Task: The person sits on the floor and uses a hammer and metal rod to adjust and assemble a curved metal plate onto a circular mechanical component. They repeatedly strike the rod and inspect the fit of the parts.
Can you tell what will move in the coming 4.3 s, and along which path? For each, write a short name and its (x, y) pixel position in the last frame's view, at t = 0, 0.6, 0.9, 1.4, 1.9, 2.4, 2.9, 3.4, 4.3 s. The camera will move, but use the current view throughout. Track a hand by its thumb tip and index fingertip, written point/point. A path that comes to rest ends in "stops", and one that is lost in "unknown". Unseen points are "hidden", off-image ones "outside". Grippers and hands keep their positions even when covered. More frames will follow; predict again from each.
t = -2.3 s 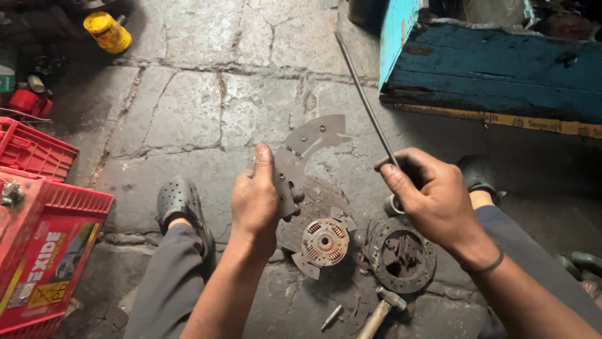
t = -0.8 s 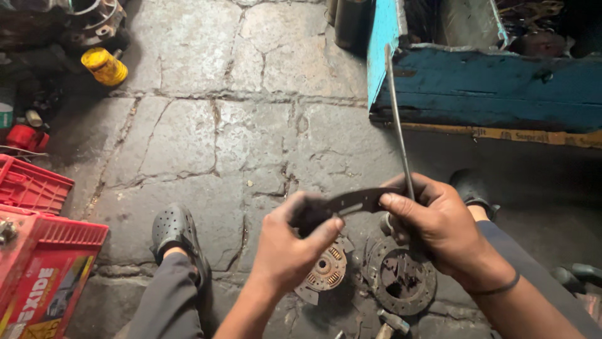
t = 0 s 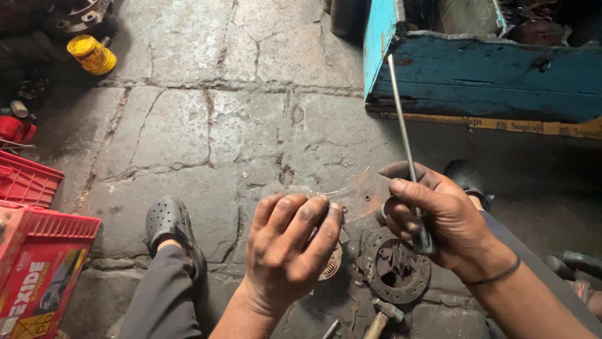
curved metal plate: (346, 200) (347, 201) (330, 199) (327, 207) (332, 237) (329, 242) (329, 252) (343, 250) (346, 250)
long flat screwdriver: (408, 155) (399, 159) (401, 160) (390, 165) (371, 170) (364, 172) (368, 162) (379, 147) (378, 147)
left hand: (333, 222)/(335, 205) (332, 217)/(339, 191) (330, 204)/(334, 202) (328, 199)/(329, 205) (324, 201)/(339, 219) (326, 202)/(334, 232) (335, 202)/(336, 237) (345, 211)/(365, 225) (350, 218)/(371, 239)
right hand: (397, 182)/(385, 178) (388, 178)/(378, 183) (383, 184)/(379, 185) (375, 193)/(366, 190) (371, 197)/(362, 205) (362, 211)/(351, 210) (355, 210)/(352, 204) (369, 213)/(358, 200) (371, 216)/(366, 210)

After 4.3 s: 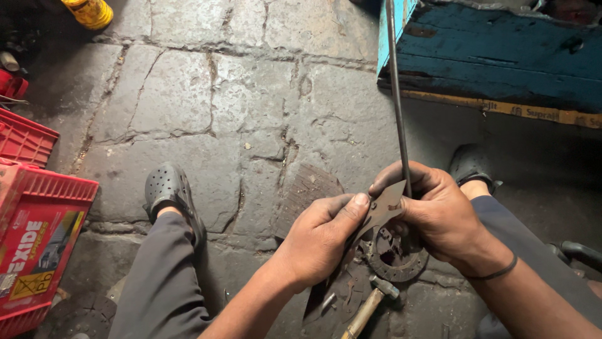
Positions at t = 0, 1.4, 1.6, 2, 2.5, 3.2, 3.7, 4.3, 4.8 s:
curved metal plate: (356, 231) (373, 200) (375, 195) (387, 179) (390, 173) (392, 174) (390, 177) (381, 178) (380, 177)
long flat screwdriver: (399, 122) (436, 131) (450, 123) (470, 117) (476, 112) (474, 120) (471, 121) (454, 128) (468, 111)
left hand: (364, 198)/(382, 221) (340, 192)/(359, 218) (332, 179)/(351, 214) (316, 168)/(329, 198) (329, 184)/(333, 185) (316, 172)/(328, 190) (333, 186)/(336, 190) (322, 176)/(327, 190) (327, 190)/(327, 197)
right hand: (385, 197)/(380, 190) (418, 161)/(413, 161) (426, 153)/(427, 158) (443, 146)/(447, 154) (443, 145)/(447, 154) (445, 144)/(446, 154) (441, 142)/(445, 154) (427, 149)/(429, 160) (429, 142)/(433, 149)

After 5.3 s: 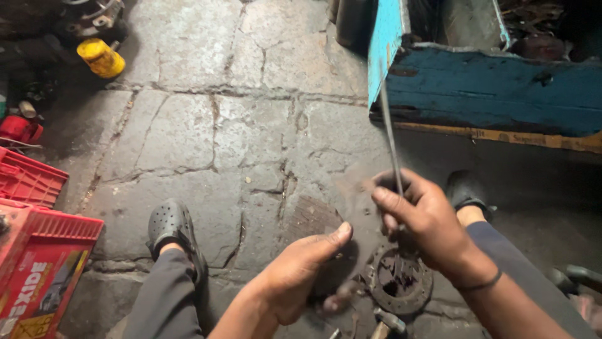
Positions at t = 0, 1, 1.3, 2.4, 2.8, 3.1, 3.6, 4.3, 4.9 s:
curved metal plate: (356, 226) (213, 173) (206, 177) (210, 185) (270, 187) (307, 195) (299, 194) (310, 195) (304, 195)
long flat screwdriver: (394, 160) (341, 222) (337, 236) (340, 231) (325, 209) (322, 222) (357, 195) (363, 188) (397, 175)
left hand: (348, 220)/(359, 263) (187, 182)/(244, 185) (187, 188)/(243, 186) (184, 194)/(238, 186) (246, 192)/(292, 200) (293, 206)/(335, 211) (278, 199)/(325, 211) (289, 199)/(335, 214) (273, 192)/(330, 211)
right hand: (378, 192)/(371, 189) (365, 243)/(348, 212) (366, 265)/(351, 230) (362, 252)/(354, 223) (332, 245)/(328, 228) (329, 248)/(326, 232) (357, 236)/(357, 232) (363, 223)/(364, 224) (389, 210)/(391, 211)

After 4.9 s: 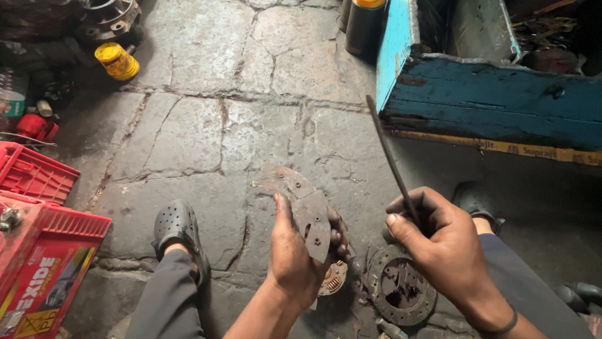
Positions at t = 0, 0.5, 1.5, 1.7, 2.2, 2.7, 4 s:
curved metal plate: (306, 200) (350, 220) (385, 207) (369, 205) (357, 203) (343, 207) (338, 243)
long flat screwdriver: (400, 184) (389, 184) (423, 175) (412, 182) (432, 170) (418, 182) (368, 219)
left hand: (275, 194)/(331, 217) (316, 206)/(372, 254) (358, 232)/(357, 230) (330, 209)/(331, 212) (313, 192)/(317, 199) (296, 184)/(299, 188) (310, 187)/(316, 191)
right hand: (390, 219)/(392, 220) (382, 214)/(376, 215) (406, 196)/(404, 202) (394, 203)/(395, 209) (407, 190)/(408, 192) (398, 194)/(397, 195) (356, 215)/(343, 228)

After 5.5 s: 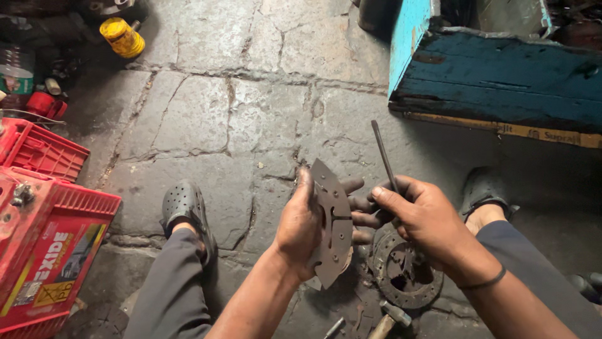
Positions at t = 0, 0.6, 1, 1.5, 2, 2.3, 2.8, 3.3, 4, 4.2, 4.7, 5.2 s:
curved metal plate: (334, 221) (341, 223) (311, 234) (291, 217) (268, 217) (263, 214) (253, 223) (268, 225) (308, 223) (312, 212) (315, 208) (318, 206)
long flat screwdriver: (392, 184) (401, 182) (456, 155) (430, 184) (346, 292) (353, 291) stops
short metal pipe sleeve: (405, 214) (405, 214) (405, 214) (405, 214) (405, 214) (405, 214) (401, 208) (318, 195) (323, 205) stops
left hand: (300, 171)/(362, 185) (319, 170)/(369, 189) (318, 171)/(318, 184) (286, 167)/(293, 184) (255, 164)/(263, 174) (248, 167)/(254, 177) (242, 181)/(250, 187) (265, 185)/(272, 185) (310, 205)/(307, 198) (315, 205)/(303, 204) (316, 207)/(303, 209) (319, 205)/(306, 205)
right hand: (378, 190)/(372, 201) (375, 193)/(381, 202) (445, 139)/(432, 163) (424, 157)/(414, 177) (333, 297)/(340, 292) (359, 243)/(365, 234) (400, 215)/(418, 201) (325, 214)/(321, 189) (365, 230)/(370, 225) (366, 255)/(371, 250) (364, 269)/(367, 265) (347, 321)/(347, 318)

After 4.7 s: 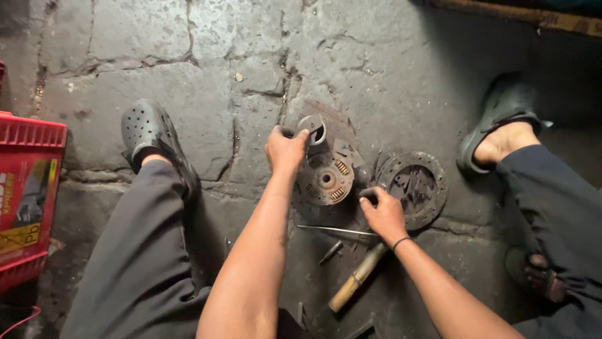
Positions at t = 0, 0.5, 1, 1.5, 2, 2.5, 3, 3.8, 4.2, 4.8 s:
curved metal plate: (305, 134) (308, 132) (310, 132) (311, 129) (310, 131) (310, 129) (307, 117) (302, 163) (304, 168) hidden
small steel punch rod: (330, 252) (329, 255) (337, 134) (327, 122) (321, 122) (322, 123) (314, 127) (301, 117) (310, 120) (314, 122)
wooden-handled hammer: (363, 270) (363, 270) (363, 270) (363, 270) (363, 270) (363, 270) (363, 270) (366, 269) (387, 288) (333, 125)
left hand: (306, 132)/(290, 135) (310, 130)/(294, 130) (312, 133)/(293, 130) (314, 135)/(296, 133) (313, 134)/(297, 134) (313, 133)/(296, 133) (316, 133)/(313, 118) (313, 118)/(307, 118) (312, 123)/(313, 116) (318, 129)/(322, 118)
right hand: (362, 200)/(365, 194) (342, 250)/(342, 247) (352, 139)/(356, 133) (338, 124)/(343, 118) (329, 123)/(334, 116) (329, 131)/(334, 122) (316, 127)/(317, 117) (369, 248)/(393, 257) (365, 275)/(368, 279) (343, 148)/(344, 103)

